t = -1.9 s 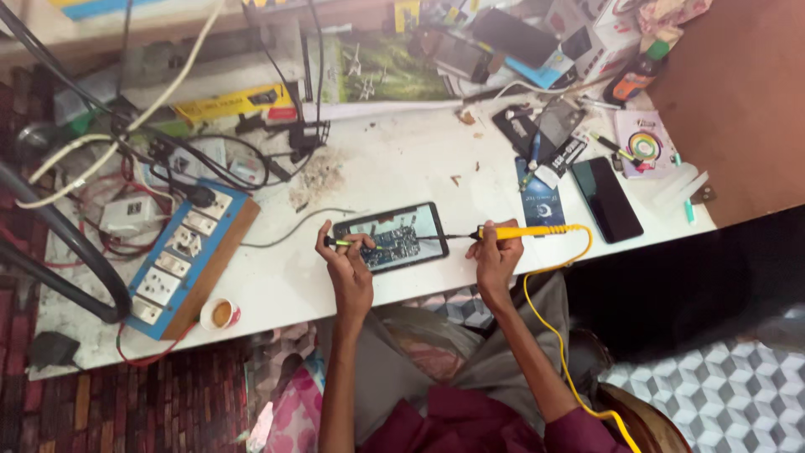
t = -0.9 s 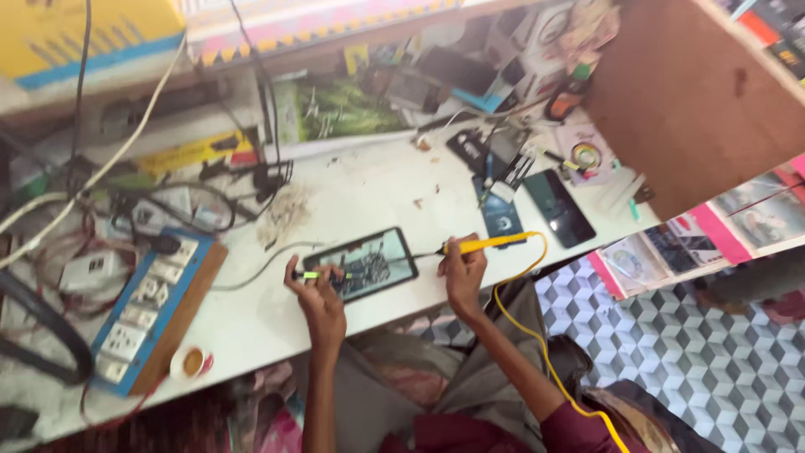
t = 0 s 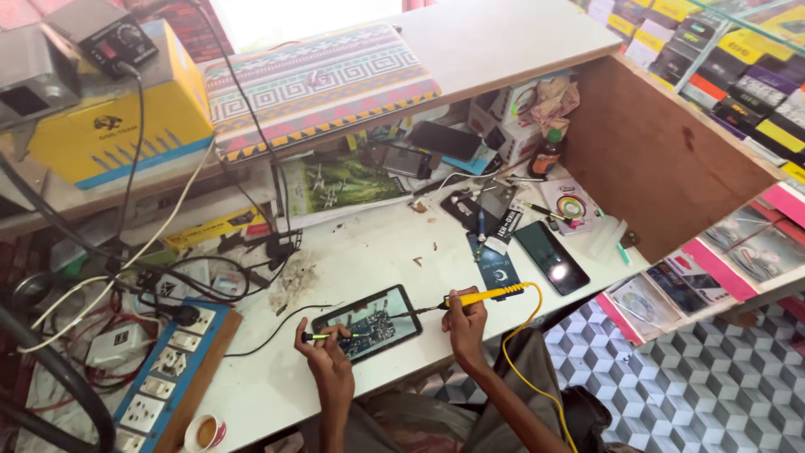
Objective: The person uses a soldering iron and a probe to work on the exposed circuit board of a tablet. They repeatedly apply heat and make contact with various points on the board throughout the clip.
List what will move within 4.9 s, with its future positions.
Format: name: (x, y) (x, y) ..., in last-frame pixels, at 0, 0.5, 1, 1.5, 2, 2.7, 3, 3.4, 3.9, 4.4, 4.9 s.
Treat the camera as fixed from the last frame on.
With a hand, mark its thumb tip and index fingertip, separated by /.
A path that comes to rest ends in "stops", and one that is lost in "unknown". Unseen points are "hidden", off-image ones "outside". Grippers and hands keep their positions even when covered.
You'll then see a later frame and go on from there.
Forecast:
left hand: (329, 331)/(310, 316) (329, 332)/(309, 316) (332, 335)/(314, 319) (336, 335)/(319, 319) (335, 326)/(320, 311) (330, 330)/(320, 317) (334, 326)/(327, 322) (334, 327)/(328, 324) (335, 333)/(326, 331) stops

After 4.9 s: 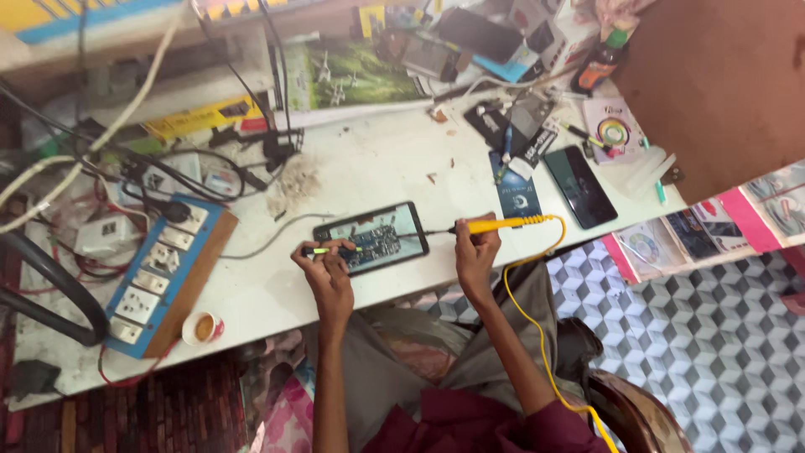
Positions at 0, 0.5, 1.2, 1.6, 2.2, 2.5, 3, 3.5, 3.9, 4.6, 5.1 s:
right hand: (462, 221)/(466, 229) (469, 218)/(471, 226) (470, 216)/(472, 224) stops

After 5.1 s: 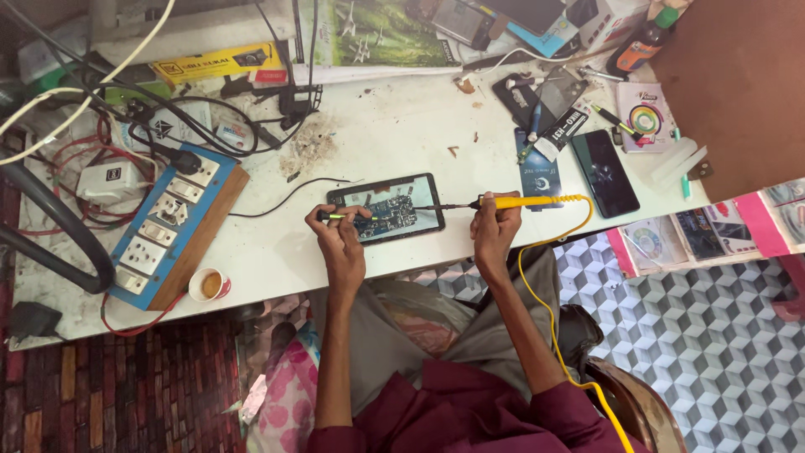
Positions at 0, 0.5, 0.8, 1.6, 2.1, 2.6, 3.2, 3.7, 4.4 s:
yellow soldering iron: (503, 203) (501, 207) (497, 211) (453, 178) (485, 212) (498, 196) (497, 200) (495, 207) (488, 196)
right hand: (489, 194)/(490, 202) (487, 199)/(489, 207) (481, 201)/(485, 209) (430, 178)/(444, 185) (464, 199)/(470, 213) (482, 182)/(489, 188) (483, 189)/(487, 195) (479, 196)/(484, 201) (466, 188)/(473, 194)

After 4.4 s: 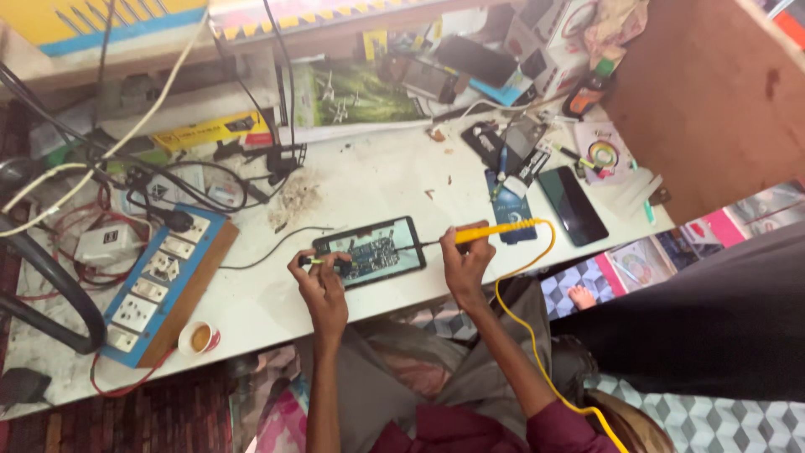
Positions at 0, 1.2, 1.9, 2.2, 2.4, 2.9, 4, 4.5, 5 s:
yellow soldering iron: (470, 234) (448, 237) (438, 230) (437, 221) (435, 221) (430, 227) (434, 224) (437, 225) (428, 225)
right hand: (448, 228)/(456, 233) (423, 231)/(434, 239) (414, 226)/(425, 233) (414, 222)/(425, 226) (413, 220)/(424, 221) (408, 222)/(421, 230) (412, 221)/(423, 228) (413, 221)/(424, 229) (407, 219)/(418, 227)

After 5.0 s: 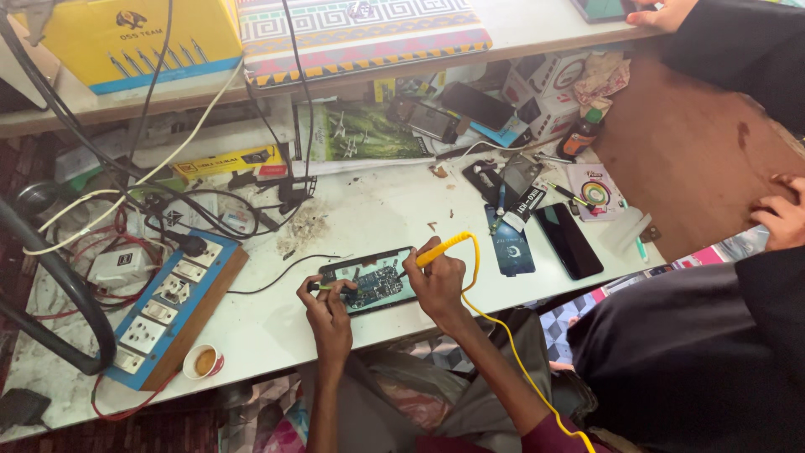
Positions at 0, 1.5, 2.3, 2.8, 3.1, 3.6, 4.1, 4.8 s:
yellow soldering iron: (430, 255) (493, 266) (485, 271) (477, 265) (479, 265) (485, 267) stops
right hand: (410, 250)/(420, 257) (474, 256)/(475, 257) (467, 260)/(468, 267) (459, 258)/(461, 265) (463, 257)/(465, 264) (470, 258)/(470, 266) (472, 263)/(472, 271) (467, 266)/(469, 274)

